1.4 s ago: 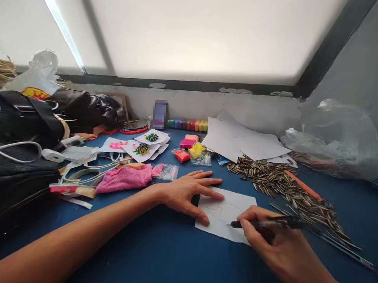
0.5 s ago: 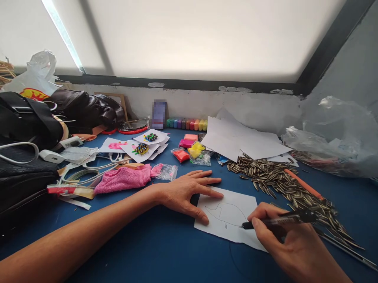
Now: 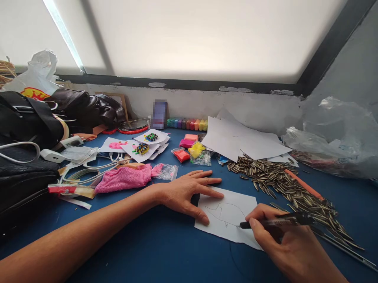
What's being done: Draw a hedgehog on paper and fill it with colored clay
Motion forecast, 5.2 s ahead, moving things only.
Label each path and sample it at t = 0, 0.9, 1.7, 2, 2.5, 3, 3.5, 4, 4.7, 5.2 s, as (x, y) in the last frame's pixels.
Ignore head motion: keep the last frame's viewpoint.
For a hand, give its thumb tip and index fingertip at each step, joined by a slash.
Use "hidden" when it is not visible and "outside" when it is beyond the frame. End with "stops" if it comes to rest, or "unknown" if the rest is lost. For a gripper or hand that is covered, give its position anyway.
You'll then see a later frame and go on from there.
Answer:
black pen: (276, 222) (274, 222) (276, 221) (275, 221) (293, 212) (271, 219) (259, 191) (263, 212) (262, 211) (282, 238)
small white paper with hedgehog sketch: (229, 217) (229, 217) (229, 217) (229, 217) (229, 217) (229, 217) (231, 215) (229, 203) (228, 201) (229, 196)
right hand: (251, 217)/(252, 236) (252, 218)/(254, 239) (251, 215)/(252, 235) (253, 216)/(252, 237) (265, 201)/(257, 194) (291, 212)/(253, 187) (281, 210)/(251, 192) (265, 213)/(260, 214) (269, 217)/(262, 219) (275, 210)/(252, 201)

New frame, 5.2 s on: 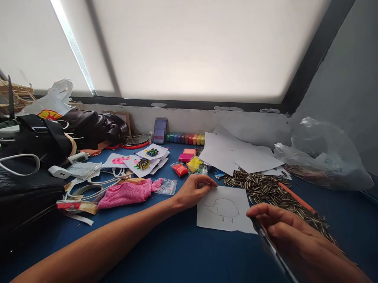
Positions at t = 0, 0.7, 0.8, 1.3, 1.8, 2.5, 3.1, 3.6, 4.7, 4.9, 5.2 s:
black pen: (273, 250) (281, 215) (278, 217) (259, 213) (252, 211) (250, 212) (249, 212) (250, 212) (249, 213) (259, 209) (265, 209)
small white paper with hedgehog sketch: (224, 209) (231, 213) (232, 216) (232, 224) stops
left hand: (212, 186)/(218, 189) (210, 199)/(223, 199) (211, 201)/(224, 200) (215, 201)/(227, 198) (216, 207)/(229, 206) (223, 237)/(231, 212) (223, 237)/(232, 211) (220, 238)/(231, 212) (220, 238)/(233, 212) (221, 233)/(232, 212) (219, 209)/(225, 203)
right hand: (265, 222)/(245, 214) (251, 210)/(245, 217) (245, 215)/(246, 231) (234, 211)/(239, 234) (231, 209)/(235, 227) (230, 211)/(232, 231) (229, 213)/(230, 231) (229, 212)/(229, 228) (227, 213)/(229, 231) (235, 209)/(236, 224) (240, 208)/(239, 219)

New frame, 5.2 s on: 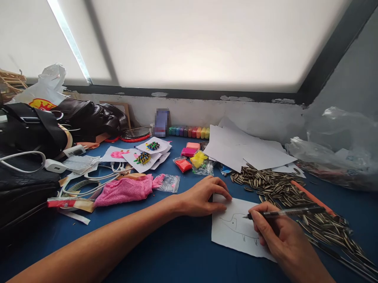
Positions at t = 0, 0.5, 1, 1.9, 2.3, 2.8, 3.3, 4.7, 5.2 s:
black pen: (281, 213) (277, 215) (272, 216) (272, 217) (281, 217) (278, 218) (277, 218) (276, 219) (282, 217)
right hand: (252, 211)/(250, 222) (246, 211)/(244, 222) (243, 214)/(241, 221) (243, 215)/(241, 224) (248, 213)/(247, 223) (246, 214)/(243, 219) (246, 216)/(243, 221) (245, 217)/(242, 225) (249, 213)/(248, 221)

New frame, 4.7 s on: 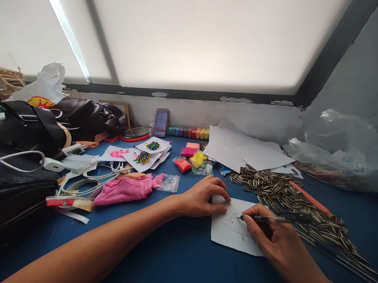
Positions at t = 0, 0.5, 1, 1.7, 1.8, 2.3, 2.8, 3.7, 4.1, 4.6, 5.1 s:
black pen: (274, 219) (280, 217) (279, 218) (277, 218) (277, 218) (282, 218) (280, 217) (289, 214) (284, 216) (282, 216) (281, 217)
left hand: (227, 213)/(232, 206) (229, 215)/(232, 206) (230, 220)/(232, 206) stops
right hand: (244, 217)/(241, 225) (248, 213)/(247, 221) (247, 214)/(244, 219) (246, 215)/(244, 223) (248, 214)/(245, 221) (250, 214)/(249, 222) (250, 213)/(248, 221) (253, 210)/(253, 221) (254, 213)/(253, 220) (254, 213)/(253, 222) (254, 214)/(254, 225)

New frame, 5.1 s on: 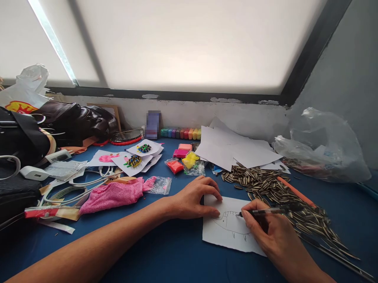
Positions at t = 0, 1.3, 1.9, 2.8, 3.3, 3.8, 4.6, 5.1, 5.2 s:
black pen: (268, 211) (274, 211) (277, 210) (270, 205) (266, 198) (256, 200) (254, 201) (251, 202) (250, 201)
small white paper with hedgehog sketch: (233, 224) (233, 224) (233, 224) (233, 224) (231, 217) (226, 213) stops
left hand: (221, 219)/(224, 205) (221, 219)/(223, 205) (221, 218)/(223, 206) (220, 212)/(220, 201) (217, 200)/(223, 186) (215, 195)/(220, 197) (224, 219)/(222, 199) (221, 213)/(223, 198) (215, 206)/(222, 199)
right hand: (243, 210)/(244, 221) (244, 208)/(246, 218) (247, 208)/(248, 221) (239, 208)/(242, 221) (237, 198)/(240, 210) (232, 201)/(233, 212) (231, 200)/(231, 212) stops

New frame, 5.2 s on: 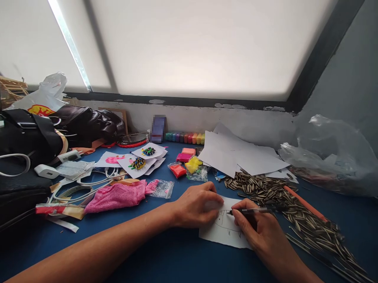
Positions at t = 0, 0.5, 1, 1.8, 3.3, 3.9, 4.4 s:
black pen: (254, 211) (253, 211) (253, 211) (257, 211) (262, 212) (262, 213) (268, 211)
left hand: (217, 214)/(225, 207) (225, 226)/(225, 207) stops

